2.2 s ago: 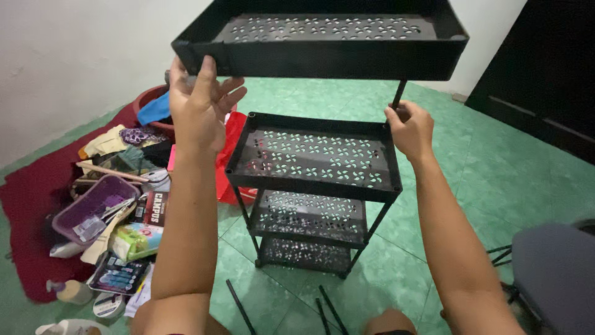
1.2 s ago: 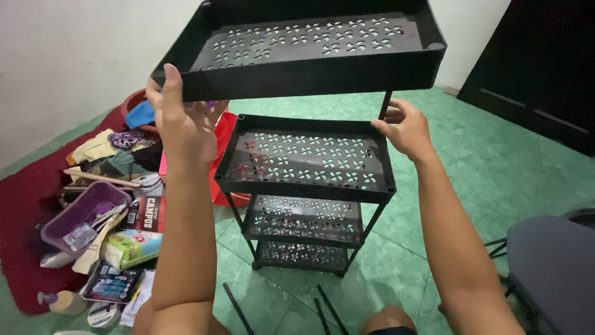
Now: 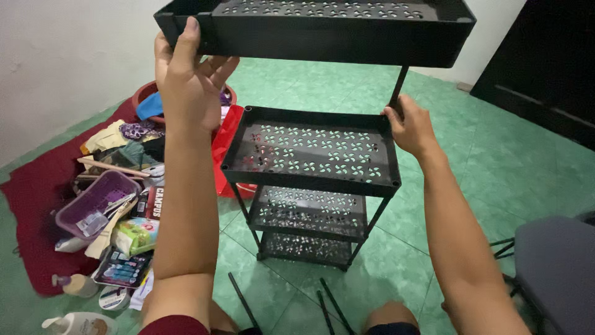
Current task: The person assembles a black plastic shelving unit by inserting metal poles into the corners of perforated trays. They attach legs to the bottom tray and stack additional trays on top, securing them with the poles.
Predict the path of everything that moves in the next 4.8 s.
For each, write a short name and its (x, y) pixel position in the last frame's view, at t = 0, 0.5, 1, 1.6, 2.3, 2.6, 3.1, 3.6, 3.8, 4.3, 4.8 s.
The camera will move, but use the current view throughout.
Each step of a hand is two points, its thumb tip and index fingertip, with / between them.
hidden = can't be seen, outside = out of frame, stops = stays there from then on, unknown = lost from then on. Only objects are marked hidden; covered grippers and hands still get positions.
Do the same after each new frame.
black perforated plastic tray: (318, 23) (314, 23) (314, 24) (312, 21) (306, 16) (313, 35) (288, 61) (164, 136) (128, 164) (155, 261) (185, 294)
black metal pole: (402, 79) (400, 76) (398, 79) (397, 77) (394, 72) (396, 63) (399, 47) (276, 143) (243, 173) (234, 251) (290, 275)
left hand: (190, 28)/(191, 22) (188, 33)/(189, 26) (191, 32)/(187, 24) (183, 27)/(182, 22) (184, 26)/(181, 22) (172, 34)/(171, 22) (169, 78)/(180, 80) (154, 132)/(170, 130) (122, 163)/(139, 157) (162, 249)/(175, 238) (172, 273)/(184, 261)
right hand: (386, 110)/(390, 109) (385, 104)/(391, 108) (383, 105)/(386, 107) (382, 105)/(387, 105) (377, 109)/(382, 109) (388, 106)/(387, 100) (396, 89)/(395, 82) (316, 119)/(304, 110) (285, 141)/(273, 130) (257, 210)/(273, 173) (321, 208)/(306, 223)

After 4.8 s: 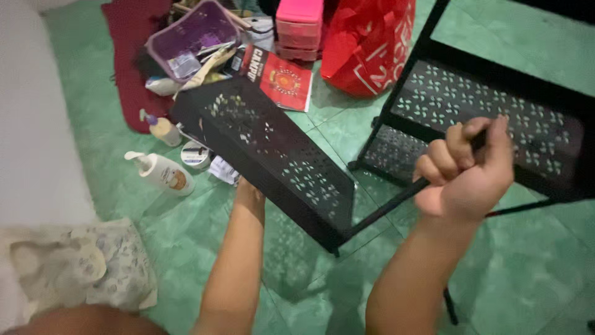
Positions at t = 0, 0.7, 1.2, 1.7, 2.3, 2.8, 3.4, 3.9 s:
black perforated plastic tray: (265, 156) (311, 142) (286, 149) (306, 125) (313, 164) (314, 163) (280, 107) (264, 120)
black metal pole: (414, 189) (434, 202) (445, 188) (453, 176) (454, 192) (454, 193) (425, 168) (430, 149)
left hand: (257, 131)/(270, 123) (281, 109)/(282, 104) (274, 117)/(292, 111) (227, 132)/(253, 106) (264, 114)/(257, 94) (293, 118)/(258, 92) (314, 128)/(254, 100) (302, 131)/(254, 107)
right hand: (511, 124)/(475, 136) (490, 148)/(478, 157) (543, 128)/(509, 157) (578, 128)/(520, 158) (534, 129)/(513, 143) (534, 134)/(516, 146) (531, 121)/(501, 127) (480, 112)/(444, 137)

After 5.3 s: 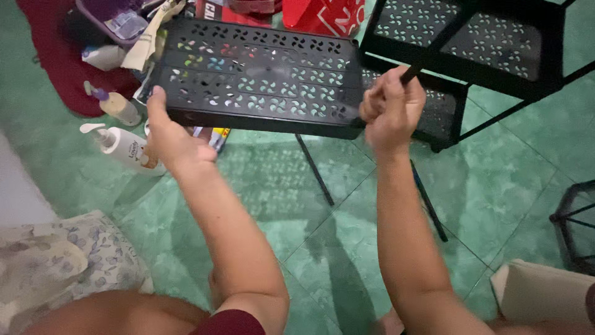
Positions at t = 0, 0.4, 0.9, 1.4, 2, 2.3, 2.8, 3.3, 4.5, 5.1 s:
black perforated plastic tray: (260, 79) (275, 105) (247, 111) (267, 103) (290, 119) (322, 154) (328, 172) (336, 173) (337, 173) (346, 180)
black metal pole: (414, 70) (386, 75) (323, 88) (326, 102) (347, 145) (376, 184) (399, 205) (413, 214) (423, 226) (423, 226)
black metal pole: (315, 170) (315, 170) (315, 170) (322, 175) (403, 162) (423, 175) (431, 168) (428, 142) (346, 136) (321, 120)
black metal pole: (401, 189) (401, 189) (401, 189) (401, 189) (401, 189) (401, 189) (431, 195) (447, 116) (360, 90) (373, 106)
left hand: (154, 89)/(167, 89) (195, 106)/(205, 136) (178, 116)/(185, 132) (189, 119)/(210, 131) (214, 130)/(233, 140) (250, 144)/(261, 157) (269, 152)/(265, 167) (282, 153)/(276, 165) (288, 157)/(277, 164) (327, 142)/(327, 139)
right hand: (395, 75)/(383, 92) (373, 90)/(360, 102) (384, 90)/(369, 89) (317, 177)/(326, 171) (397, 183)/(408, 179) (416, 193)/(430, 190) (422, 185)/(432, 184) (436, 133)/(447, 122) (351, 130)/(360, 118) (354, 106)/(355, 102)

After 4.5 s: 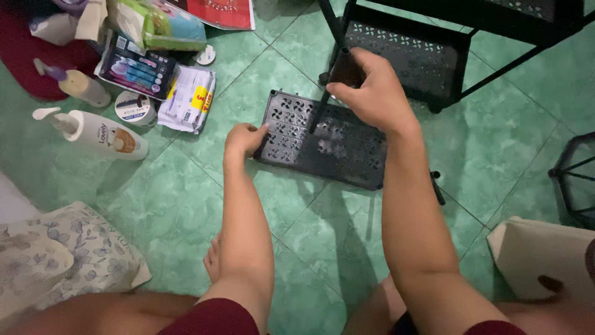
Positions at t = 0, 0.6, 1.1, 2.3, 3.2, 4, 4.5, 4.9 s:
black perforated plastic tray: (322, 140) (333, 145) stops
black metal pole: (325, 95) (297, 80) (308, 73) hidden (244, 61) (249, 71) (255, 79) (252, 80)
black metal pole: (335, 30) (353, 53) (353, 59) (394, 64) (547, 78) (497, 118) (471, 117) (469, 115)
left hand: (267, 126)/(257, 135) (307, 105)/(307, 102) (319, 82)/(314, 108) (323, 114)/(324, 79) (270, 81)/(267, 78) (270, 85)/(266, 77) stops
right hand: (332, 89)/(341, 73) (332, 58)/(333, 53) (325, 76)/(321, 63) (394, 36)/(399, 38) (491, 58)/(482, 53) (436, 113)/(435, 110) (424, 116)/(424, 112) (420, 116)/(421, 111)

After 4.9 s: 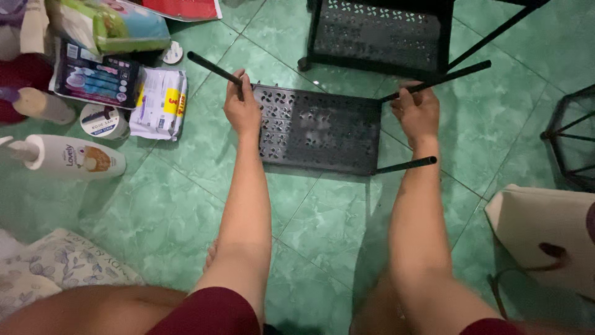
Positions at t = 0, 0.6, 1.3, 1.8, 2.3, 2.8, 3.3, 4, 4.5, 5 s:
black metal pole: (221, 73) (217, 67) (238, 44) (363, 51) (268, 35) (270, 15) (271, 25) (271, 33) (276, 28) (246, 30)
black metal pole: (435, 82) (409, 76) (445, 58) (436, 42) (381, 57) (395, 52) (382, 60) (392, 58) (375, 57) (354, 49)
left hand: (244, 78)/(242, 71) (246, 76)/(244, 70) (262, 70)/(266, 65) (366, 94)/(366, 104) (284, 54)/(293, 84) (300, 62)/(308, 64) (291, 52)/(289, 86) (298, 65)/(305, 70) (293, 55)/(294, 82) (274, 54)/(277, 44)
right hand: (402, 90)/(403, 85) (390, 93)/(387, 88) (423, 64)/(424, 61) (423, 49)/(423, 32) (425, 3)/(394, 63) outside/(404, 40) (415, 18)/(387, 56) (451, 2)/(411, 48) outside/(420, 38) (377, 28)/(364, 42)

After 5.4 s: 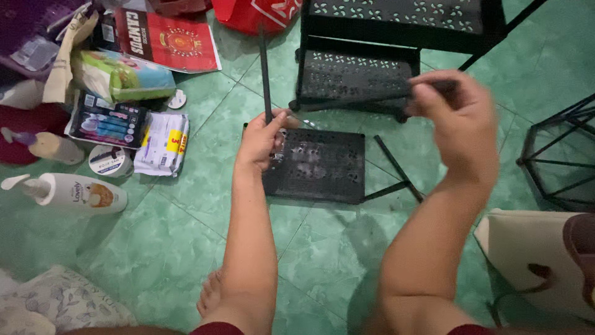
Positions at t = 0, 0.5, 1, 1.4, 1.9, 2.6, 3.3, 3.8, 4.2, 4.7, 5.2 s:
black metal pole: (267, 91) (274, 99) (232, 110) (229, 142) (227, 128) (276, 115) (245, 109) (252, 103) (247, 99) (229, 97) (236, 114)
black metal pole: (377, 96) (400, 122) (401, 122) (405, 117) (403, 117) (336, 121) (334, 115) (352, 106) (338, 118) (325, 112) (435, 111)
left hand: (283, 114)/(288, 114) (278, 121)/(284, 118) (256, 127)/(258, 122) (250, 126)/(259, 126) (241, 117)/(256, 136) (299, 124)/(303, 125) (270, 111)/(272, 112) (273, 104)/(281, 106) (277, 109)/(280, 114) (250, 97)/(265, 97) (252, 121)/(264, 129)
right hand: (421, 89)/(418, 82) (410, 117)/(410, 112) (414, 112)/(412, 109) (425, 104)/(422, 102) (419, 106)/(417, 102) (345, 126)/(343, 112) (388, 90)/(382, 91) (422, 90)/(406, 97) (394, 113)/(384, 119) (353, 143)/(354, 142) (388, 127)/(388, 128)

